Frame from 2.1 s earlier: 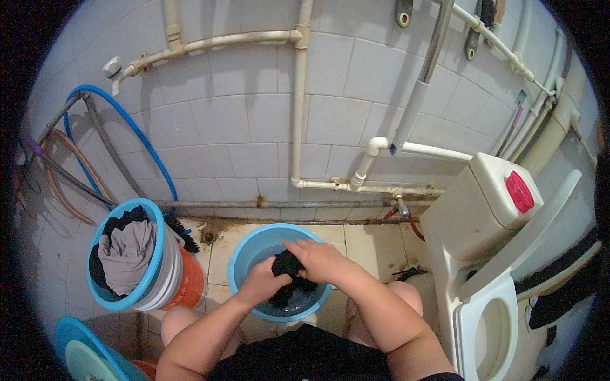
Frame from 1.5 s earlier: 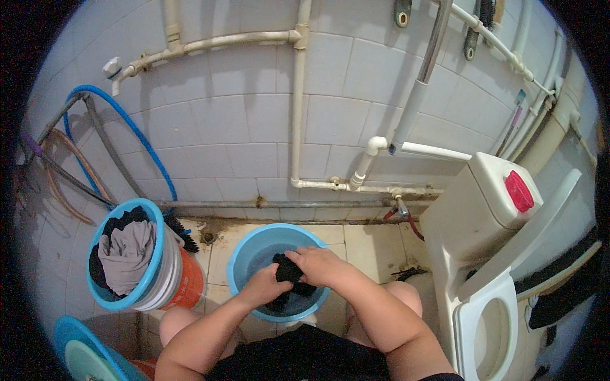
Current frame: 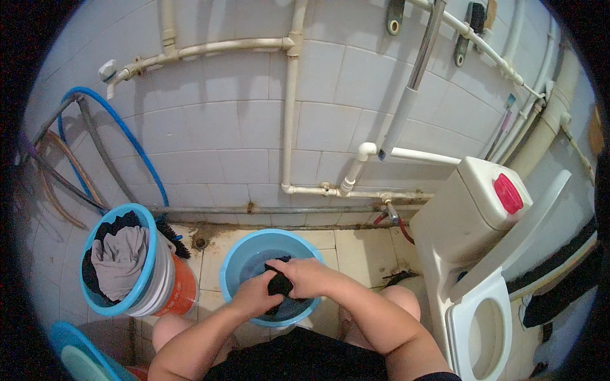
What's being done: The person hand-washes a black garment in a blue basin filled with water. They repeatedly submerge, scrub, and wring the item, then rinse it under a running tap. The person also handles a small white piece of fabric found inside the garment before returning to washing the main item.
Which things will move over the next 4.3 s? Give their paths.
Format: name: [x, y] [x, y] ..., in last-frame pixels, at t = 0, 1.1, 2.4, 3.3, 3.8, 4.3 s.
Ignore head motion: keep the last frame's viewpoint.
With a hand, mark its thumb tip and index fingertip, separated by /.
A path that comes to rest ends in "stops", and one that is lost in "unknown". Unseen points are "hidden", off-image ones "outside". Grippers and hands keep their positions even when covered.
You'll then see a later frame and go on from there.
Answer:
black garment: [279, 284] [271, 263] [272, 281] [259, 222] [243, 217] [282, 247]
left hand: [284, 298]/[279, 280] [262, 260]/[260, 233] [272, 311]/[283, 294] [228, 204]/[228, 173] [201, 216]/[199, 183] [247, 267]/[270, 270]
right hand: [294, 292]/[271, 262] [278, 276]/[268, 235] [319, 235]/[315, 224] [306, 284]/[303, 234] [280, 241]/[285, 226] [297, 228]/[292, 217]

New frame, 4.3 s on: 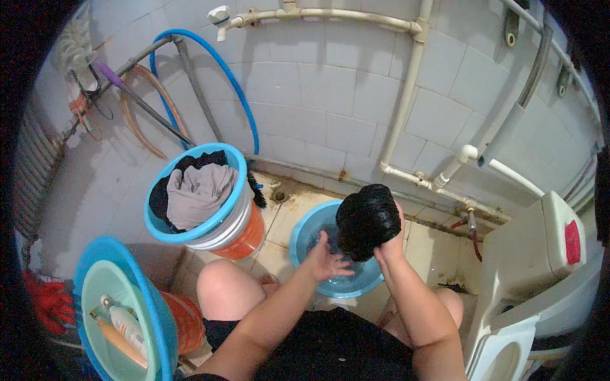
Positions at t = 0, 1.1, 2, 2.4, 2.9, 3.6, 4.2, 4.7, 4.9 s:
black garment: [367, 221] [363, 242] [348, 227] [351, 232] [358, 222] [363, 225] [367, 234] [368, 236] [358, 231]
left hand: [323, 231]/[342, 240] [337, 233]/[340, 217] [330, 200]/[333, 199] [314, 192]/[325, 198] [324, 186]/[345, 189] [338, 200]/[363, 205] [357, 250]/[364, 215] [363, 267]/[375, 238] [353, 241]/[364, 215]
right hand: [388, 207]/[385, 195] [382, 225]/[371, 225] [368, 208]/[359, 208] [381, 242]/[374, 221] [408, 205]/[385, 201] [417, 197]/[385, 188] [389, 196]/[375, 197] [371, 196]/[371, 195] [375, 194]/[368, 195]

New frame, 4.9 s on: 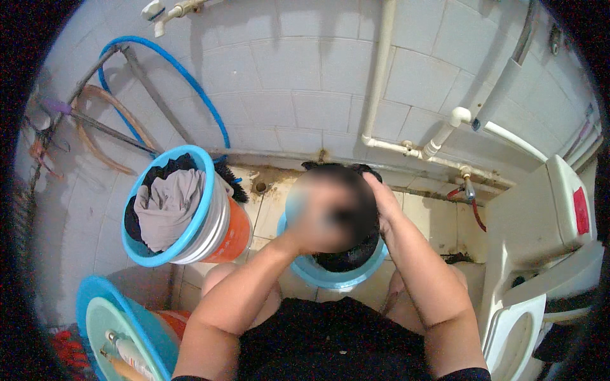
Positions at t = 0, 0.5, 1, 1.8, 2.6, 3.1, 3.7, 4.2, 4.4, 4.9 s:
black garment: [349, 219] [337, 196] [342, 204] [338, 201] [349, 233] [336, 231] [258, 179] [233, 176] stops
light blue wash basin: [333, 238] [333, 238] [333, 238] [333, 238] [333, 238] [333, 238] [340, 234] [327, 227] [322, 230] [332, 222]
left hand: [344, 234]/[353, 203] [309, 170]/[327, 168] [309, 173]/[328, 172] [292, 166]/[308, 166] [349, 211]/[350, 197] [334, 214]/[336, 197] [245, 154]/[237, 142] [208, 151]/[200, 143] [209, 151]/[202, 143] [214, 150]/[207, 142]
right hand: [362, 174]/[354, 176] [392, 174]/[377, 154] [385, 171]/[369, 169] [388, 179]/[371, 180] [344, 212]/[338, 206] [340, 212]/[337, 205] [383, 241]/[386, 243] [369, 225]/[371, 225] [352, 208]/[356, 207] [352, 214]/[362, 215]

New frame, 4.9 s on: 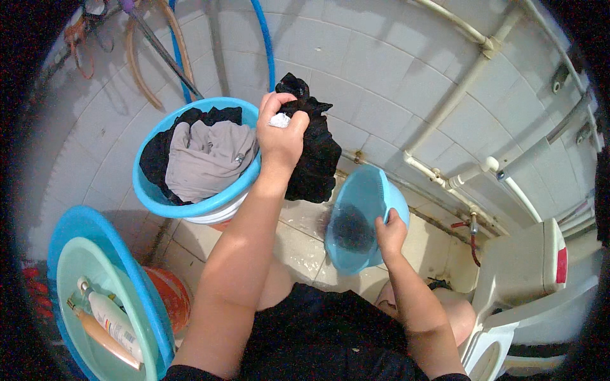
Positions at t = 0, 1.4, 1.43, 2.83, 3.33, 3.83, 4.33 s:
black garment: [311, 148] [356, 187] [354, 186] [333, 244] [335, 238] [348, 241] [356, 235]
light blue wash basin: [364, 219] [400, 227] [402, 226] [378, 232] [370, 229] [366, 239] [361, 241]
left hand: [299, 114]/[294, 104] [356, 162]/[355, 151] [355, 162]/[355, 151] [364, 208]/[368, 205] [349, 208]/[354, 203] [343, 213]/[349, 208] [340, 212]/[347, 206]
right hand: [379, 217]/[387, 221] [398, 230]/[404, 235] [398, 232]/[404, 236] [339, 259]/[352, 236] [344, 243]/[352, 239] [369, 259]/[370, 255] [381, 237]/[378, 226]

